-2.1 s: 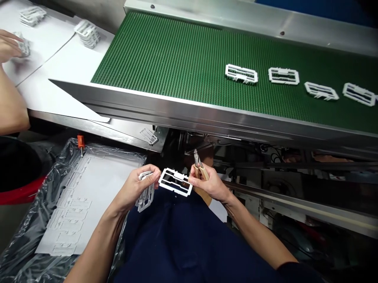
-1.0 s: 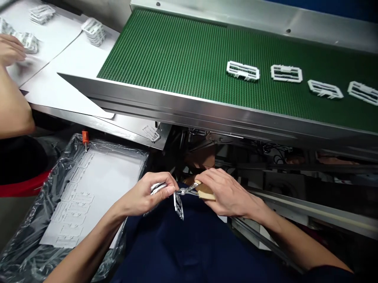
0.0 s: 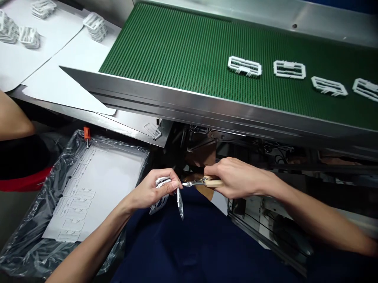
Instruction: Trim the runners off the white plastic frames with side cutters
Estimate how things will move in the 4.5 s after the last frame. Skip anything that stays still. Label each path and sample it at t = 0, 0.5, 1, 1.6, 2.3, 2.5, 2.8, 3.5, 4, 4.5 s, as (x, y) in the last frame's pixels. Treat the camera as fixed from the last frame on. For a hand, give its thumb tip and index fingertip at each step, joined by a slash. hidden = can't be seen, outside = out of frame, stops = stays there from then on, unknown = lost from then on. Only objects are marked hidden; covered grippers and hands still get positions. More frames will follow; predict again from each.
side cutters with tan handles: (201, 182) (204, 170) (197, 172) (201, 174) (200, 177) (200, 168) (201, 163) (188, 162) (182, 165) (179, 167)
stack of white plastic frames: (160, 193) (164, 187) (165, 192) (167, 192) (164, 194) (163, 193) (162, 190) (164, 196) stops
white plastic frame: (180, 202) (188, 185) (175, 188) (177, 189) (174, 192) (173, 189) (171, 186) (175, 186) stops
left hand: (180, 183)/(180, 189) (180, 170)/(184, 162) (168, 168)/(184, 171) (172, 172)/(187, 173) (170, 178)/(186, 177) (169, 176)/(183, 172) (167, 169)/(182, 169) (177, 167)/(187, 176) (181, 169)/(189, 178) (179, 170)/(185, 177)
right hand: (211, 184)/(213, 186) (189, 182)/(196, 179) (188, 181)/(192, 182) (211, 179)/(204, 172) (210, 178)/(210, 178) (199, 176)/(204, 176) (195, 169)/(199, 172) (192, 170)/(188, 166) (194, 173)/(186, 170) (189, 175)/(185, 170)

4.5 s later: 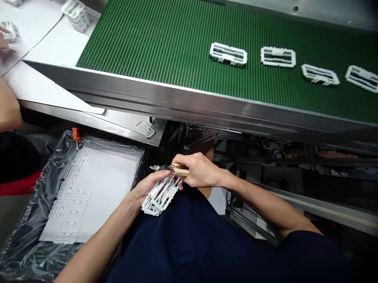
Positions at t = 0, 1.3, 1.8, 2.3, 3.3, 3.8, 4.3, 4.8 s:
side cutters with tan handles: (172, 169) (202, 160) (208, 167) (194, 185) (137, 174) (135, 166) (132, 159) (131, 153)
stack of white plastic frames: (155, 200) (166, 190) (179, 193) (192, 200) (76, 119) (26, 84) (24, 41) outside
white plastic frame: (168, 191) (188, 173) (195, 179) (195, 181) hidden hidden hidden hidden
left hand: (172, 172)/(179, 179) (173, 163)/(175, 167) (177, 165)/(182, 163) (185, 170)/(187, 171) unknown
right hand: (183, 177)/(177, 172) (191, 175)/(196, 170) (198, 180)/(203, 177) (197, 191)/(195, 187) (126, 191)/(138, 180) unknown

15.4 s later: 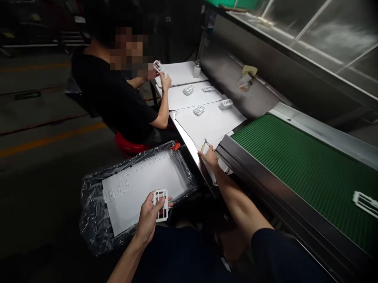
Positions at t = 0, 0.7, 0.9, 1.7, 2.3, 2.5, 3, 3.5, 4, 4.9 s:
side cutters with tan handles: (206, 145) (214, 221) (238, 249) outside outside outside (256, 274) (240, 264) outside outside
white plastic frame: (160, 205) (193, 204) (212, 219) (238, 262) (239, 261) (241, 263) (237, 257) (225, 258) (223, 277) outside
left hand: (166, 196)/(166, 192) (189, 192)/(200, 191) (209, 204)/(221, 206) (235, 240)/(249, 244) (235, 237)/(250, 243) (235, 235)/(246, 242) (241, 238)/(236, 236) (240, 248)/(234, 248) (230, 261)/(221, 263) (228, 270)/(220, 272)
right hand: (200, 152)/(210, 147) (211, 232)/(208, 229) (229, 256)/(228, 251) outside (247, 281)/(249, 281) (247, 279)/(250, 280) (242, 272)/(245, 273) (226, 267)/(227, 263) outside/(248, 280) outside

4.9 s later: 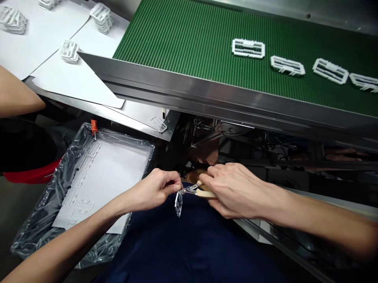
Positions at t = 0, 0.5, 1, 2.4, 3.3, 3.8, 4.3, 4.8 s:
side cutters with tan handles: (198, 189) (209, 176) (207, 176) (203, 167) (213, 159) (192, 165) outside outside
white plastic frame: (178, 203) (179, 200) (178, 184) (183, 168) (189, 165) (182, 164) (158, 164) (146, 170)
white plastic frame: (248, 49) (248, 49) (248, 49) (248, 49) (248, 49) (248, 49) (242, 27) (235, 2)
left hand: (181, 187)/(176, 194) (184, 184)/(186, 184) (182, 162)/(194, 171) (181, 149)/(186, 155) (180, 148)/(187, 150) (189, 152)/(182, 146) (166, 153)/(165, 149) (158, 147)/(158, 142)
right hand: (213, 195)/(211, 189) (212, 182)/(218, 179) (211, 182)/(210, 173) (194, 177)/(200, 177) (199, 167)/(203, 165) (191, 170)/(192, 165) (257, 30)/(256, 19) (248, 9)/outside

